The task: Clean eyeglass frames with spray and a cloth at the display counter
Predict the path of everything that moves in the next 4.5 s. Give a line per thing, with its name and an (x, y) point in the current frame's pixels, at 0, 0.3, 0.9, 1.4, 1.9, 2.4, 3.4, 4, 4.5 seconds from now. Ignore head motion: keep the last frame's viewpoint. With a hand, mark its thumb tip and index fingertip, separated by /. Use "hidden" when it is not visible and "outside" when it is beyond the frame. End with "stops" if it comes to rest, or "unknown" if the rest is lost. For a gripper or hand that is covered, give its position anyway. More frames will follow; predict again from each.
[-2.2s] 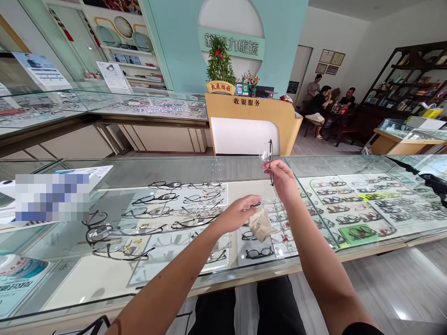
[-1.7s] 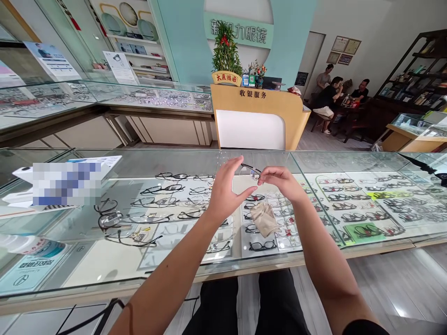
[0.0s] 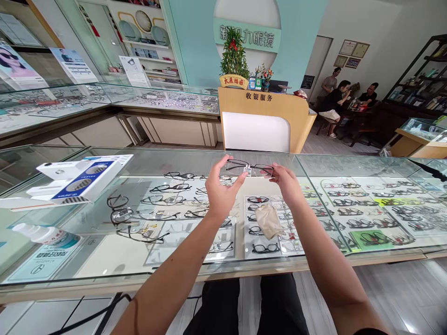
thin dark-framed eyeglasses with tag: (250, 168) (250, 168) (254, 176) (257, 173) (235, 193) (210, 219) (213, 228) stops
thin black-framed eyeglasses: (197, 213) (197, 213) (197, 213) (197, 213) hidden hidden hidden (214, 206) (232, 177)
left hand: (245, 172)/(230, 157) (246, 172)/(230, 156) (256, 186)/(251, 162) (249, 180)/(248, 184) (239, 221)/(237, 218) (203, 231)/(207, 232) (202, 214)/(206, 212) (214, 213)/(212, 212) (235, 179)/(228, 180)
right hand: (272, 162)/(265, 170) (272, 163)/(266, 169) (262, 181)/(261, 184) (260, 175)/(260, 178) (239, 225)/(234, 219) (200, 255)/(206, 248) (293, 222)/(308, 239) (294, 222)/(309, 240) (275, 190)/(290, 206)

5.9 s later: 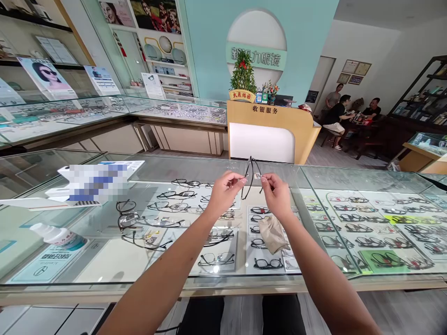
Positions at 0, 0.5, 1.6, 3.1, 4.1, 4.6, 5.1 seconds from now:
thin black-framed eyeglasses: (249, 177) (246, 176) (234, 167) (281, 169) (281, 173) (279, 174) (276, 175)
beige cleaning cloth: (273, 233) (273, 233) (273, 233) (279, 243) (266, 235) stops
white spray bottle with teal label: (59, 237) (59, 237) (59, 237) (59, 237) (62, 236) (64, 236) (176, 175)
left hand: (246, 179)/(245, 183) (244, 178)/(243, 182) (235, 169)/(232, 172) (281, 261)/(281, 240) (94, 222)/(68, 218) (89, 233)/(72, 231) (155, 148)/(186, 180)
right hand: (262, 177)/(261, 182) (276, 173)/(278, 166) (265, 179)/(266, 183) (273, 172)/(269, 170) (275, 176)/(273, 177) (274, 177)/(272, 178) (272, 178)/(269, 179)

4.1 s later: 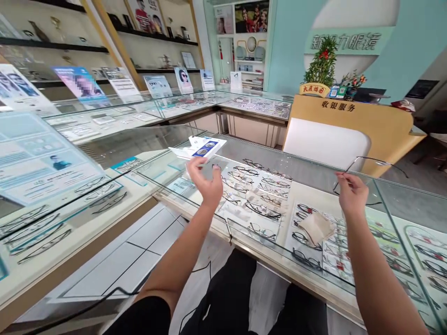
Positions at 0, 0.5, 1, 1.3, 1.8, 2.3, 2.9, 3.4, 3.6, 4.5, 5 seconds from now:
thin black-framed eyeglasses: (349, 175) (345, 175) (341, 175) (337, 173) (316, 174) (310, 177) (312, 175) (328, 172) (330, 172) (345, 175) (345, 175)
white spray bottle with teal label: (194, 172) (191, 172) (265, 150) (290, 162) (293, 167) (291, 171) (291, 170) (295, 175) (294, 169) (190, 161) (190, 166)
left hand: (214, 167)/(207, 161) (200, 175)/(194, 171) (259, 128)/(266, 156) (285, 137)/(288, 167) (299, 154)/(290, 176) (300, 160)/(289, 176) (302, 160)/(290, 177) (309, 170)/(293, 182) (307, 162)/(291, 178) (199, 166)/(188, 163) (202, 171)/(191, 167)
right hand: (340, 176)/(336, 177) (338, 177)/(334, 178) (335, 177)/(331, 177) (330, 174)/(327, 177) (311, 178)/(307, 184) (306, 181)/(301, 187) (311, 178)/(307, 184) (326, 171)/(323, 174) (327, 171)/(324, 174) (339, 173)/(339, 175) (339, 173)/(340, 176)

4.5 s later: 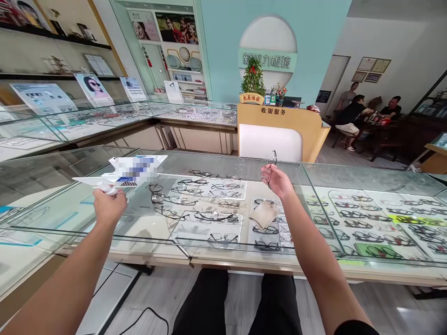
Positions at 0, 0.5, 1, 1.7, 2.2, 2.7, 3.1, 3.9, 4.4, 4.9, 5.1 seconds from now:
thin black-framed eyeglasses: (272, 167) (273, 166) (274, 165) (276, 163) (278, 164) (271, 165) (259, 169) (248, 172) stops
beige cleaning cloth: (264, 214) (264, 214) (264, 214) (268, 213) (250, 190) (242, 170) (244, 160) (240, 166) stops
left hand: (128, 193)/(109, 193) (133, 199)/(115, 197) (187, 180)/(178, 169) (261, 218)/(259, 222) (246, 181)/(246, 182) (240, 166)/(241, 161) (243, 157)/(242, 155) (243, 165)/(232, 159) (245, 163)/(239, 166) (246, 168)/(251, 171) (247, 170)/(251, 168)
right hand: (269, 166)/(269, 168) (269, 166)/(269, 168) (270, 165)/(271, 167) (270, 164)/(272, 165) (274, 162)/(275, 164) (268, 165)/(267, 169) (256, 169)/(254, 175) (244, 175)/(243, 182) stops

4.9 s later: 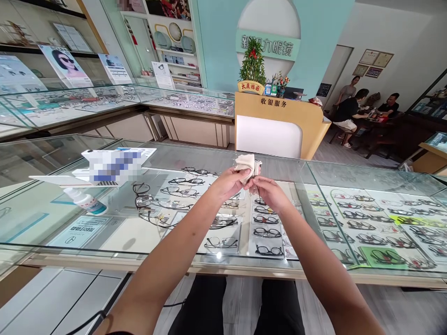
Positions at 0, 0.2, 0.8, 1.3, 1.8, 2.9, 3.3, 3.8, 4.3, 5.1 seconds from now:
thin black-framed eyeglasses: (255, 177) (255, 176) (255, 177) (255, 176) (256, 174) (254, 176) (253, 176) (254, 175) (253, 174) (269, 167)
beige cleaning cloth: (247, 166) (246, 167) (247, 168) (247, 168) (247, 167) (247, 167) (246, 166) (246, 165) (245, 166) (252, 173)
right hand: (253, 179)/(249, 186) (253, 179)/(249, 186) (253, 179)/(250, 186) (253, 178)/(250, 186) (255, 177)/(252, 185) (252, 180)/(249, 188) (251, 180)/(248, 188) (251, 180)/(247, 189) (249, 181)/(247, 190) (269, 168)/(262, 168)

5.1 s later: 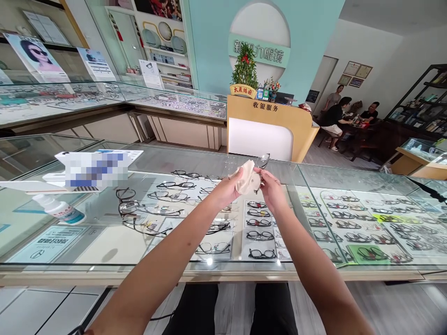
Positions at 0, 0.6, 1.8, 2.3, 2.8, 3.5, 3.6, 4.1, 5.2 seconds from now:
beige cleaning cloth: (246, 177) (247, 180) (251, 186) (250, 179) (250, 180) stops
left hand: (244, 166)/(254, 171) (251, 174)/(257, 175) (257, 185)/(255, 187) (258, 178)/(255, 182) (255, 176)/(257, 175) (254, 173)/(255, 179) (256, 177)/(255, 181) (254, 173)/(255, 177) (256, 175)/(252, 181)
right hand: (262, 171)/(255, 171) (260, 172)/(254, 171) (256, 174)/(249, 172) stops

